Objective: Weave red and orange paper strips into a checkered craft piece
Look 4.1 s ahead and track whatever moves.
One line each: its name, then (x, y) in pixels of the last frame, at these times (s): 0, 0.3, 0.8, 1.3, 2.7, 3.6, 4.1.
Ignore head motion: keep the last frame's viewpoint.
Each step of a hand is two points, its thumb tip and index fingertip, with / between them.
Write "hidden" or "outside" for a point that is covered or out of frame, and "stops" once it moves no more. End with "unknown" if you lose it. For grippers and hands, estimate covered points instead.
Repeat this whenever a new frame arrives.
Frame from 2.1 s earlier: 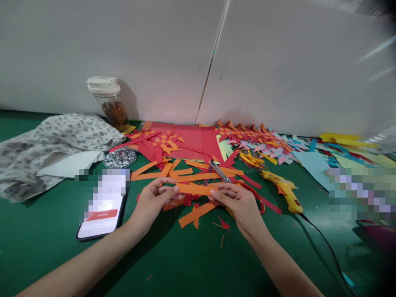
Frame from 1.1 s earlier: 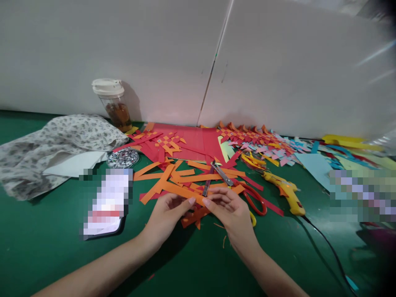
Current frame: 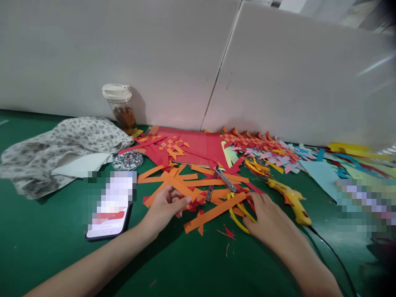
scissors with yellow and red handles: (236, 196) (239, 196) (227, 211) (222, 216) stops
left hand: (192, 197)/(184, 195) (190, 197)/(184, 195) (193, 200)/(184, 196) (192, 202)/(187, 190) (192, 203)/(186, 195) (192, 206)/(187, 197) (193, 206)/(187, 199)
right hand: (248, 213)/(246, 198) (254, 208)/(254, 203) (224, 218)/(227, 199) (217, 221)/(221, 204) (215, 222)/(222, 209) stops

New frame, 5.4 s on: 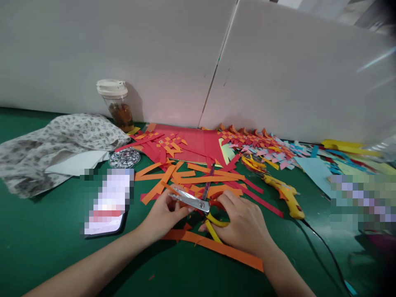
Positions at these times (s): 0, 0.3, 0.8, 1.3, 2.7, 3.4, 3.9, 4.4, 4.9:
scissors with yellow and red handles: (211, 214) (222, 207) (219, 211) (219, 212) stops
left hand: (193, 206)/(185, 198) (189, 197)/(183, 190) (188, 198)/(182, 191) (190, 199)/(184, 191) (189, 199)/(183, 192) (188, 198)/(182, 192) (189, 199)/(183, 192) (190, 199)/(182, 192) (190, 200)/(180, 193)
right hand: (208, 218)/(220, 209) (217, 213)/(224, 200) (215, 219)/(220, 203) (215, 219)/(220, 204) (215, 218)/(220, 203) (216, 220)/(220, 204) (215, 220)/(221, 208) (215, 222)/(222, 209) (215, 223)/(222, 211)

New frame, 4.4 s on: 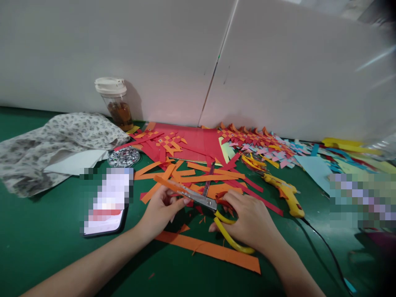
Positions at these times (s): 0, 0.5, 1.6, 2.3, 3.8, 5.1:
scissors with yellow and red handles: (220, 213) (220, 213) (218, 214) (220, 212) (216, 212) (219, 191)
folded orange paper strip: (172, 186) (174, 190) (178, 193) (182, 190) (189, 201) (187, 195)
left hand: (190, 198)/(181, 191) (190, 199)/(180, 192) (194, 205)/(184, 194) (187, 194)/(187, 194) (190, 200)/(187, 204) (190, 198)/(181, 206)
right hand: (215, 220)/(222, 208) (215, 222)/(222, 210) (212, 222)/(221, 209) (215, 218)/(223, 207) (210, 219)/(221, 210) (221, 197)/(230, 191)

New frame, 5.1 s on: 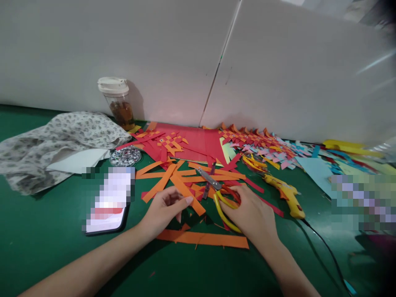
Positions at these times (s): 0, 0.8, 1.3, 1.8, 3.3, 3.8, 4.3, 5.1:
folded orange paper strip: (188, 195) (189, 195) (190, 188) (200, 183) (206, 186) (231, 181) (239, 179) (196, 191)
long orange paper strip: (203, 238) (203, 238) (203, 238) (195, 239) (179, 252) (205, 187) (228, 184) (228, 184)
left hand: (191, 198)/(183, 206) (193, 198)/(187, 205) (199, 212)/(194, 202) (220, 244)/(216, 227) (207, 203)/(207, 214) (194, 189)/(187, 204) (182, 219)/(184, 208) (188, 170)/(186, 176)
right hand: (222, 198)/(231, 192) (204, 210)/(205, 217) (203, 205)/(201, 208) (208, 201)/(207, 204) (217, 194)/(216, 201) (236, 186)/(232, 189) (242, 186)/(239, 188) (206, 209)/(206, 215)

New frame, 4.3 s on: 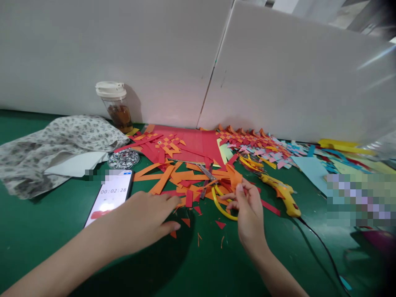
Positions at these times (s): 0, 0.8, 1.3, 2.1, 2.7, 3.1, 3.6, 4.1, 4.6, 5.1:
folded orange paper strip: (235, 178) (191, 191) (191, 193) (194, 192) (193, 191) (194, 190) (199, 212) (194, 188) (192, 191) (189, 196)
left hand: (179, 219)/(181, 208) (184, 171)/(182, 177) (181, 170)/(179, 176) (181, 170)/(177, 177) (180, 169)/(177, 177) (182, 171)/(179, 178) (207, 227)/(198, 192) (205, 210)/(191, 193) (197, 195)/(192, 195) (183, 173)/(178, 178)
right hand: (237, 185)/(234, 187) (202, 209)/(202, 214) (199, 210)/(200, 221) (207, 203)/(206, 221) (205, 204)/(209, 219) (205, 207)/(209, 221) (209, 206)/(208, 215) (203, 209)/(205, 221) (203, 210)/(206, 223) (198, 214)/(203, 227)

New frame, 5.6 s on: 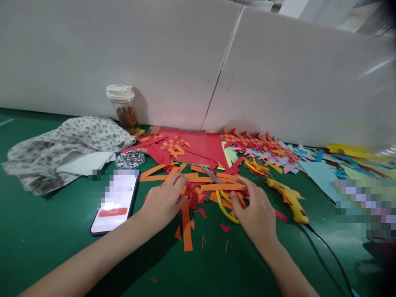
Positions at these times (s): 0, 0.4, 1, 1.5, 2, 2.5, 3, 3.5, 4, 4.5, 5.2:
long orange paper strip: (223, 187) (222, 191) (212, 230) (218, 205) (212, 208) (211, 206) (211, 207) (214, 184) (205, 195) (205, 194) (204, 203)
left hand: (185, 193)/(188, 187) (196, 200)/(194, 207) (214, 219)/(212, 220) (209, 213)/(207, 215) (209, 214)/(200, 209) (206, 214)/(196, 205) (206, 213)/(197, 204) (190, 192)/(188, 181) (195, 195)/(192, 189) (192, 196)/(193, 187) (188, 193)/(188, 182)
right hand: (236, 193)/(237, 180) (239, 193)/(234, 182) (227, 208)/(215, 205) (227, 197)/(227, 191) (216, 205)/(212, 198) (254, 184)/(254, 182) (223, 200)/(223, 189) (231, 195)/(233, 189) (220, 202)/(221, 197) (221, 201)/(224, 196) (216, 209)/(230, 220)

